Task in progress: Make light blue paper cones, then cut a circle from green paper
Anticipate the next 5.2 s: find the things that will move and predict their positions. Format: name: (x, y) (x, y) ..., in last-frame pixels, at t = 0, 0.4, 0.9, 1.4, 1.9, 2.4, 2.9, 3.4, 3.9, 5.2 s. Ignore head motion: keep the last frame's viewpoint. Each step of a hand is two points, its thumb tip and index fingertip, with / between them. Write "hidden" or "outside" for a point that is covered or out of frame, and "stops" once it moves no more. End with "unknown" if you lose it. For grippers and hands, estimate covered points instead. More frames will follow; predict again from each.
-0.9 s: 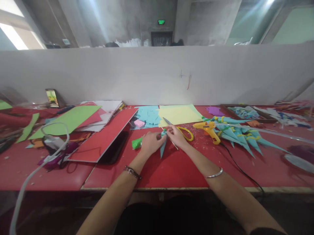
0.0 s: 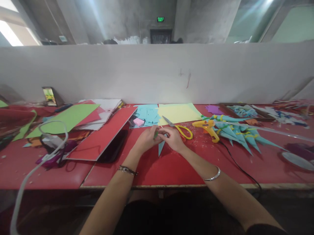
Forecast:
left hand: (162, 138)/(160, 131) (160, 136)/(159, 136) (157, 132)/(159, 136) (153, 132)/(153, 125) (161, 133)/(162, 132) (160, 133)/(161, 132) (161, 131)/(161, 132) (156, 129)/(160, 128) (156, 128)/(153, 137) (160, 135)/(158, 137)
right hand: (158, 135)/(156, 133) (160, 134)/(159, 134) (165, 128)/(165, 128) (164, 128)/(164, 128) (161, 131)/(158, 132) (161, 132)/(160, 133) (162, 130)/(162, 132) (166, 127)/(166, 126) (166, 126)/(166, 129) (166, 131)/(165, 130)

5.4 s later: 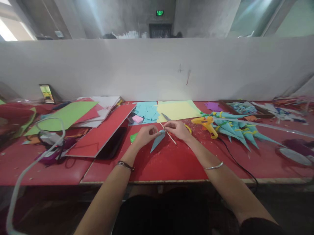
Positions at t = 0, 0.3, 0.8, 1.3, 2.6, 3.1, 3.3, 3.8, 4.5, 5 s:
light blue paper cone with green trim: (158, 140) (158, 141) (157, 142) (157, 142) (158, 139) (159, 133) (158, 132) stops
left hand: (161, 133)/(156, 135) (161, 137)/(155, 139) (160, 139)/(156, 140) (160, 139)/(156, 140) (162, 134)/(158, 125) (158, 137)/(160, 132) (159, 135)/(158, 130) (159, 134)/(159, 129) (159, 133)/(159, 125) (160, 133)/(159, 124)

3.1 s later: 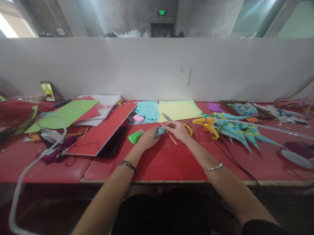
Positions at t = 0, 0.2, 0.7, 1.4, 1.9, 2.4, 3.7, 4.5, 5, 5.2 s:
light blue paper cone with green trim: (159, 133) (159, 132) (158, 130) (158, 130) (159, 130) (159, 129) (153, 123) (147, 121) stops
small plastic bag of green material: (135, 137) (135, 137) (135, 137) (135, 137) (135, 137) (135, 137) (135, 137) (149, 135) stops
left hand: (159, 137)/(161, 132) (160, 135)/(159, 129) (160, 134)/(160, 128) (160, 133)/(160, 125) (161, 133)/(160, 124) (161, 132)/(160, 123) (152, 127)/(149, 125) (148, 124)/(146, 124) stops
right hand: (165, 128)/(165, 127) (165, 126)/(165, 125) (162, 129)/(161, 129) (162, 129)/(162, 127) (162, 129)/(163, 128) (162, 128)/(164, 128) (162, 128)/(160, 125) (155, 134)/(152, 133) (155, 133)/(155, 135) (158, 130)/(157, 134)

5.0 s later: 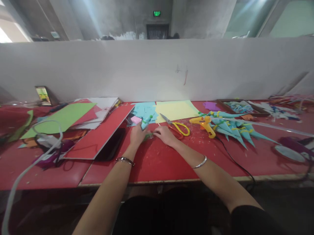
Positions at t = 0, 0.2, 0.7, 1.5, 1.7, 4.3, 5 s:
light blue paper cone with green trim: (146, 123) (146, 123) (146, 122) (145, 121) (153, 126) (146, 120) (146, 120)
left hand: (147, 127)/(144, 126) (147, 127)/(145, 126) (148, 127)/(145, 127) (154, 125)/(154, 129) (164, 132)/(158, 135) (152, 123)/(147, 129) (153, 124)/(149, 129)
right hand: (153, 134)/(153, 136) (156, 131)/(155, 135) (164, 122)/(163, 122) (162, 120)/(162, 121) (159, 121)/(160, 119) (155, 135)/(153, 135) (159, 129)/(156, 131)

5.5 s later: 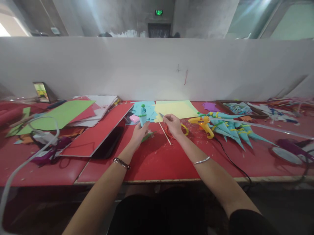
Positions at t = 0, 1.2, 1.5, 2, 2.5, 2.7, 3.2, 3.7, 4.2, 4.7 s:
light blue paper cone with green trim: (143, 118) (155, 125) (155, 125) (158, 126) (156, 126) (156, 127) (155, 126) (155, 125) (148, 119) (142, 118)
left hand: (150, 121)/(145, 127) (162, 131)/(158, 137) (162, 131)/(160, 137) (162, 131)/(160, 138) (163, 133)/(158, 137) (163, 134)/(159, 137) (163, 133)/(160, 134) (162, 132)/(158, 134) (153, 124)/(152, 127) (147, 122)/(146, 126)
right hand: (164, 117)/(164, 118) (161, 118)/(159, 118) (160, 118)/(160, 116) (162, 117)/(161, 116) (158, 120)/(155, 121) (156, 121)/(154, 122) (158, 121)/(157, 121) (157, 120)/(158, 121) (160, 121)/(159, 122) (156, 130)/(153, 131)

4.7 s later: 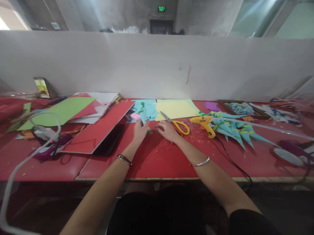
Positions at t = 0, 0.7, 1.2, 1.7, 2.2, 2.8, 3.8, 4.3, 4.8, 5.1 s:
light blue paper cone with green trim: (143, 116) (147, 117) (147, 118) (154, 120) (156, 121) stops
left hand: (148, 120)/(147, 124) (152, 122)/(150, 128) (153, 123)/(151, 129) (158, 126)/(155, 132) (157, 125)/(158, 128) (159, 125)/(158, 130) stops
right hand: (158, 129)/(154, 129) (187, 159)/(189, 160) (187, 159)/(188, 164) (160, 114)/(158, 113) (160, 119)/(159, 120) (160, 120)/(156, 119) (160, 120)/(159, 119) stops

